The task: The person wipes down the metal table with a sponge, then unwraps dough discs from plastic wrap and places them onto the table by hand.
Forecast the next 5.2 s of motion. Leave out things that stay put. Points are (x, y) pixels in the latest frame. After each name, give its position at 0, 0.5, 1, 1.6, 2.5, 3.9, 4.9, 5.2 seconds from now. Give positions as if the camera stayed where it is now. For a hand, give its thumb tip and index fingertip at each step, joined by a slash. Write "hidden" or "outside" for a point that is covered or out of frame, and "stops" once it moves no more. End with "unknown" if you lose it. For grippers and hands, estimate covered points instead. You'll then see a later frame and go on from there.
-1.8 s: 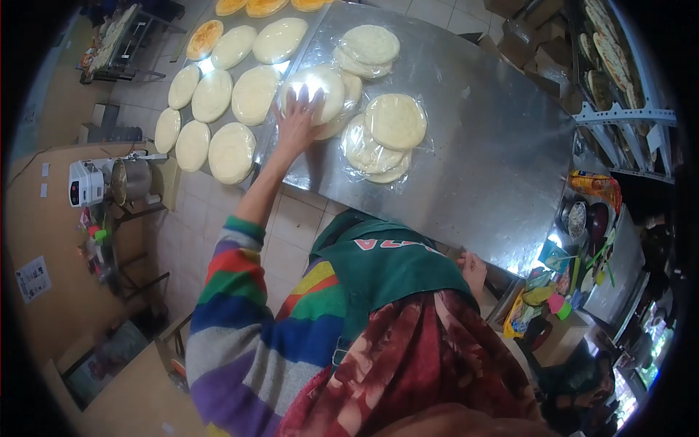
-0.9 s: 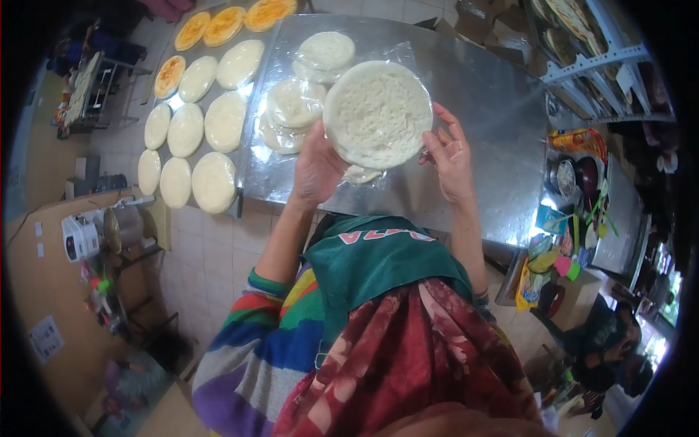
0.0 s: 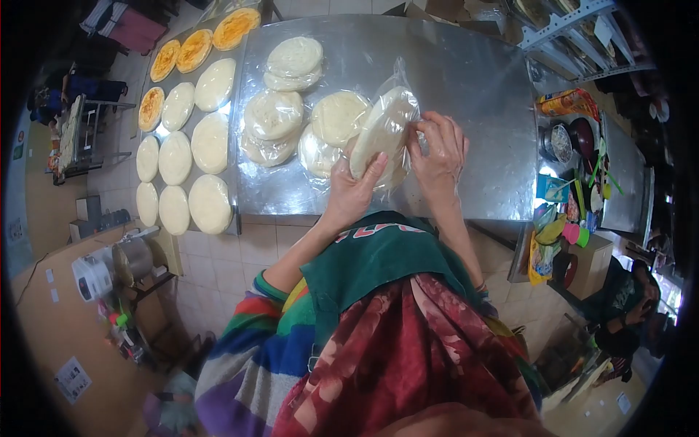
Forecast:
pale dough disc: (383, 133) (399, 153) (399, 163) (448, 135) (486, 68) stops
pale dough disc: (341, 117) (341, 117) (341, 117) (341, 117) (345, 114) (362, 184) (382, 159) (397, 167)
clear plastic wrap: (388, 129) (407, 155) (412, 165) (421, 174) (320, 243) (325, 231) (379, 226) (381, 224)
left hand: (382, 157)/(377, 137) (385, 164)/(383, 154) (390, 167)/(389, 146) (375, 147)/(377, 141) (280, 226)/(281, 217) (351, 175)/(348, 166) (374, 186)/(372, 169) (365, 179)/(369, 171)
right hand: (414, 134)/(419, 125) (457, 119)/(458, 115) (451, 139)/(438, 131) (485, 129)/(475, 123) (370, 124)/(353, 106) (362, 158)/(340, 141) (409, 152)/(415, 149) (467, 139)/(470, 135)

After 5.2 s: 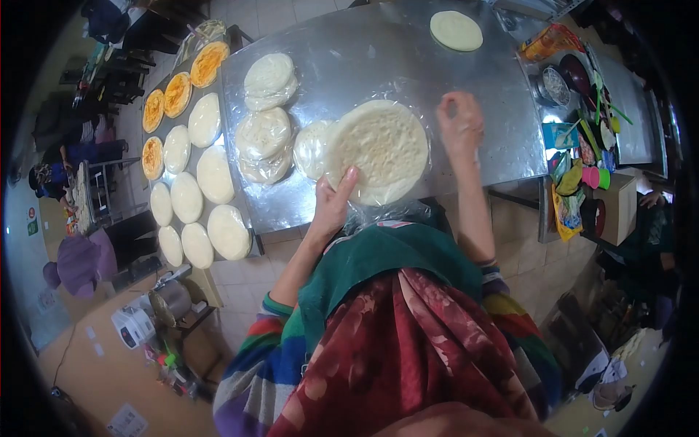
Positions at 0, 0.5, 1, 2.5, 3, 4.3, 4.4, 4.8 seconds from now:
pale dough disc: (377, 151) (396, 143) (431, 113) (473, 76) stops
pale dough disc: (320, 149) (320, 149) (320, 149) (310, 142) (315, 154) (349, 163) (351, 162) (364, 168)
clear plastic wrap: (380, 212) (396, 198) (418, 154) (329, 217) (337, 221) (373, 217) (375, 216) (380, 222)
left hand: (352, 171)/(356, 162) (369, 152)/(370, 141) (367, 111)/(369, 106) (274, 170)/(304, 164) (296, 181)/(303, 168) (352, 211)/(340, 165) (354, 209)/(342, 164) (350, 206)/(347, 182)
right hand: (449, 104)/(451, 99) (438, 104)/(421, 106) (466, 102)/(454, 95) (330, 177)/(301, 166) (406, 139)/(403, 134) (373, 137)/(374, 127) (376, 134)/(376, 125) (391, 96)/(381, 80)

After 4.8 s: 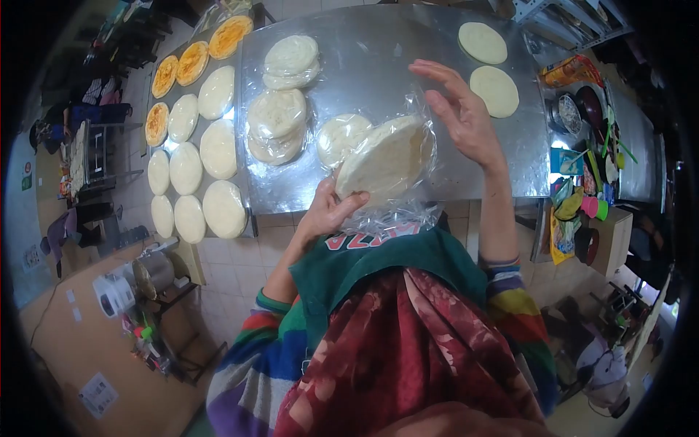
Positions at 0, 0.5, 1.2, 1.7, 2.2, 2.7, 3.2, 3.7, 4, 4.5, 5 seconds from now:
pale dough disc: (383, 161) (397, 155) (423, 122) (415, 116) (373, 120) (360, 152) (347, 162) (458, 128) (500, 124) stops
pale dough disc: (345, 140) (345, 140) (345, 140) (345, 140) (345, 140) (345, 140) (345, 140) (345, 140) (345, 140) (343, 143) (348, 116)
clear plastic wrap: (391, 217) (393, 212) (459, 174) (450, 171) (404, 188) (366, 211) (333, 208) (369, 194) (302, 195) (282, 216) (315, 207)
left hand: (364, 197)/(363, 172) (351, 143)/(373, 148) (426, 132)/(419, 130) (406, 121)/(410, 133) (345, 135)/(354, 137) (324, 161)/(333, 161) (297, 148)/(316, 153) (321, 148)/(335, 143) (248, 183)/(261, 183) (253, 215)/(249, 211) (279, 169)/(290, 158)
right hand: (428, 95)/(420, 77) (457, 87)/(447, 93) (455, 93)/(457, 91) (459, 108)/(462, 85) (458, 108)/(458, 86) (408, 110)/(397, 101) (375, 152)/(371, 136) (479, 141)/(476, 133) (486, 135)/(492, 122) (356, 134)/(365, 126) (374, 145)/(373, 140)

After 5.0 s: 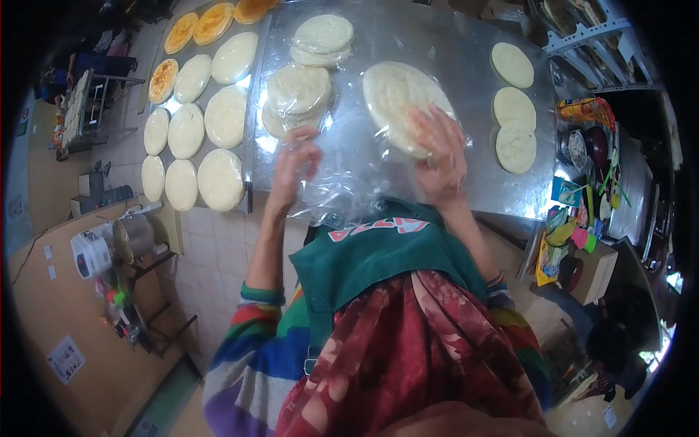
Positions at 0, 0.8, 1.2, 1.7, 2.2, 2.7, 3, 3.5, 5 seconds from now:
pale dough disc: (407, 109) (400, 137) (407, 145) (411, 139) (401, 139) (386, 155) (391, 164) (472, 49) (473, 50)
pale dough disc: (323, 34) (323, 34) (323, 34) (323, 34) (323, 34) (323, 34) (323, 34) (323, 34) (398, 119)
clear plastic wrap: (336, 193) (375, 210) (373, 213) (381, 209) (375, 216) (355, 211) (366, 203) (362, 171) (375, 191)
left hand: (306, 147)/(317, 137) (381, 156)/(382, 134) (390, 161)/(390, 132) (368, 157)/(376, 133) (378, 158)/(383, 149) (359, 172)/(361, 157) (357, 138)/(363, 132) (312, 167)/(318, 161) (360, 125)/(374, 120)
right hand: (414, 143)/(418, 139) (404, 132)/(401, 110) (412, 125)/(411, 113) (470, 95)/(467, 92) (484, 91)/(487, 87) (440, 133)/(425, 130) (421, 162)/(409, 147) (474, 63)/(474, 48) (425, 171)/(415, 157)

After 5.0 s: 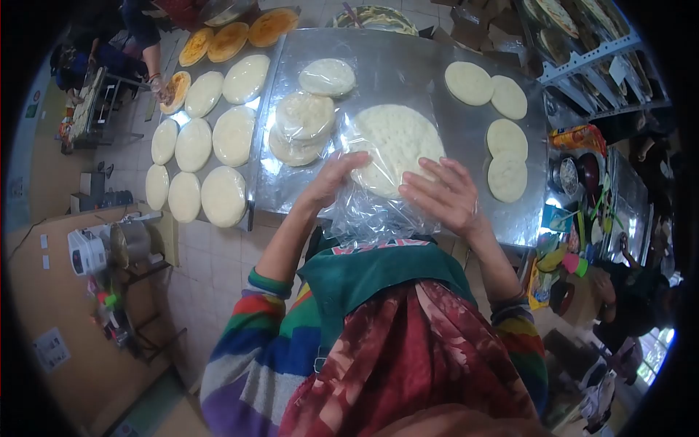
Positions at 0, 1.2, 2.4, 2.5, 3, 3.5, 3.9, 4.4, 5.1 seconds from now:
pale dough disc: (395, 150) (406, 170) (397, 162) (395, 160) (407, 167) (425, 171) (432, 169) (443, 169) (450, 197)
clear plastic wrap: (371, 215) (358, 213) (367, 224) (368, 224) (384, 227) (409, 227) (427, 228) (443, 225) (415, 227)
left hand: (360, 154)/(373, 150) (402, 163)/(392, 145) (388, 172)/(389, 165) (388, 172)/(389, 166) (403, 176)/(401, 167) (426, 180)/(417, 170) (435, 181)/(426, 173) (450, 182)/(438, 171) (419, 169)/(414, 166)
right hand: (417, 198)/(408, 185) (389, 144)/(378, 118) (465, 138)/(471, 134) (463, 135)/(470, 127) (476, 134)/(478, 123) (471, 148)/(462, 146) (473, 163)/(464, 144) (481, 154)/(467, 147) (484, 166)/(459, 156)

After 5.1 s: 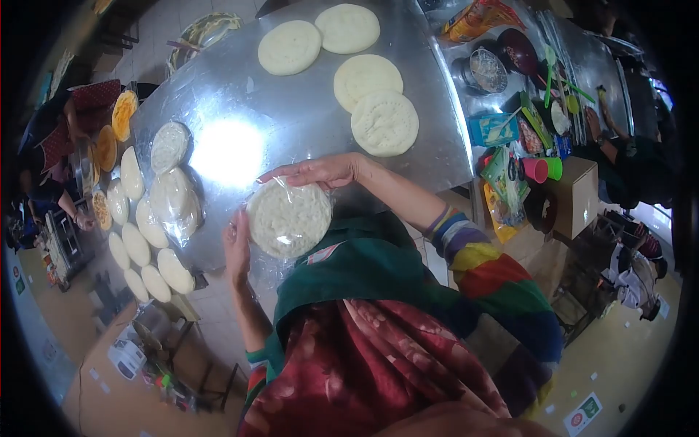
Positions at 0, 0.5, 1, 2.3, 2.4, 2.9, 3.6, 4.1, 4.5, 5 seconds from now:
pale dough disc: (289, 215) (285, 215) (264, 130) (260, 110) stops
dough disc with browned underside: (171, 197) (171, 197) (171, 197) (210, 222) (211, 225) (230, 253) (221, 241) (225, 238) (228, 240) (236, 237)
clear plastic wrap: (268, 265) (248, 275) (218, 275) (216, 314) (216, 315) (217, 325) (214, 314) (209, 313) (212, 311) (215, 309)
left hand: (238, 215)/(245, 203) (222, 227)/(225, 209) (190, 277)/(200, 270) (186, 299)/(189, 273) (188, 298)/(191, 276) (195, 307)/(203, 288) (199, 293)/(203, 281) (206, 293)/(210, 283) (209, 291)/(213, 281) (219, 291)/(219, 278)
right hand: (286, 177)/(263, 179) (278, 190)/(270, 197) (249, 150)/(248, 139) (190, 236)/(185, 231) (189, 244)/(184, 233) (191, 279)/(182, 272) (228, 221)/(230, 211) (205, 253)/(203, 248) (218, 237)/(216, 233) (224, 251)/(223, 247)

